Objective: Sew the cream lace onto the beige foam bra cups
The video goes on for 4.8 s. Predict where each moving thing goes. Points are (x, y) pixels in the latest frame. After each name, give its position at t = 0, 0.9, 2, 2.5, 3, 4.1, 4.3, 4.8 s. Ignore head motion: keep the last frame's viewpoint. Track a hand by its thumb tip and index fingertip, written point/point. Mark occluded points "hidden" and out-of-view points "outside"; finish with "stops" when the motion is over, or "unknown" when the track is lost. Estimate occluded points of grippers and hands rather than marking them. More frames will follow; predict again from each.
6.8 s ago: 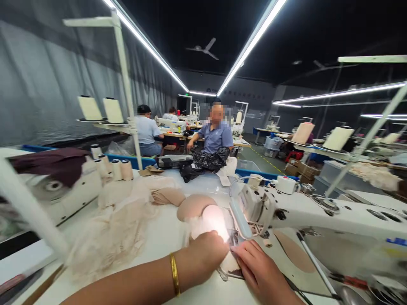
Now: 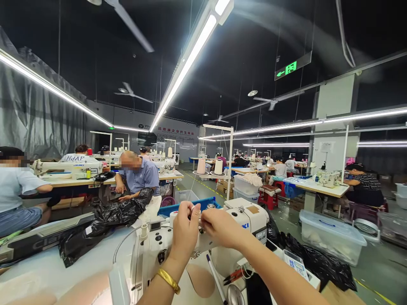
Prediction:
small metal bobbin case with bobbin: (191, 213) (194, 214) hidden hidden (204, 208) (205, 226) (196, 254) outside
right hand: (203, 224)/(203, 229) (205, 217)/(211, 220) (199, 211)/(206, 208) (201, 210)/(205, 209) (203, 208)/(207, 209) (209, 221)/(207, 219) (208, 235)/(205, 230) outside

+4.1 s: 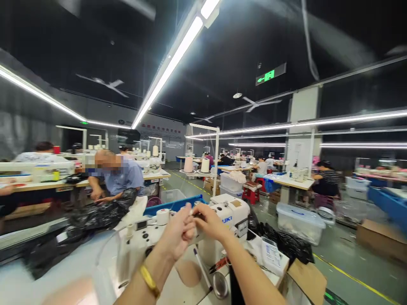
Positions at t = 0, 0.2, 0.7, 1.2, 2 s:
small metal bobbin case with bobbin: (190, 222) (181, 248) outside outside outside
left hand: (197, 197)/(189, 214) (194, 240)/(185, 250) outside outside outside
right hand: (195, 218)/(193, 216) (193, 231)/(190, 226) outside outside outside

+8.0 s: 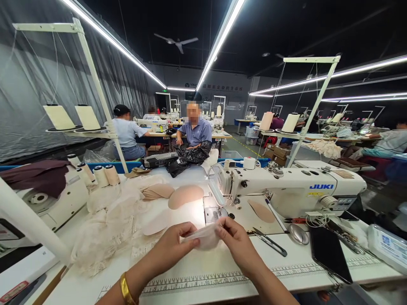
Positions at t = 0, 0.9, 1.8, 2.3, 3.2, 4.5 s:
beige foam bra cup with cream lace: (205, 237) (197, 271) (193, 275) (194, 277) (192, 277) (190, 273)
left hand: (201, 241)/(196, 247) (201, 261)/(195, 260) (198, 267)/(194, 256) (199, 272)/(195, 255) (200, 279)/(197, 261) (183, 287)/(199, 292)
right hand: (214, 226)/(216, 235) (212, 263)/(210, 257) (212, 247)/(210, 261) (206, 253)/(206, 266) (206, 266)/(203, 230) (210, 277)/(202, 281)

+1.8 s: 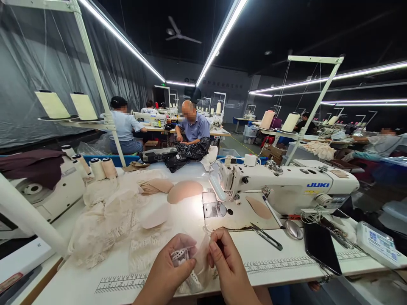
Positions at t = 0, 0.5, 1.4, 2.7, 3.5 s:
left hand: (199, 255)/(194, 245) (200, 260)/(196, 244) (201, 266)/(197, 250) (186, 274)/(201, 278) (185, 279)/(197, 286)
right hand: (213, 237)/(210, 250) (207, 243)/(207, 254) (207, 254)/(204, 221) (211, 264)/(204, 268) (204, 269)/(204, 270)

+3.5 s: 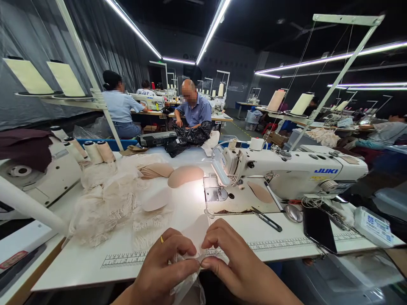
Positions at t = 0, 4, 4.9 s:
beige foam bra cup with cream lace: (193, 252) (174, 225) (181, 259)
left hand: (187, 262)/(199, 269) (173, 204)/(172, 199) unknown
right hand: (206, 253)/(206, 254) (196, 280)/(194, 278) (224, 252)/(217, 268)

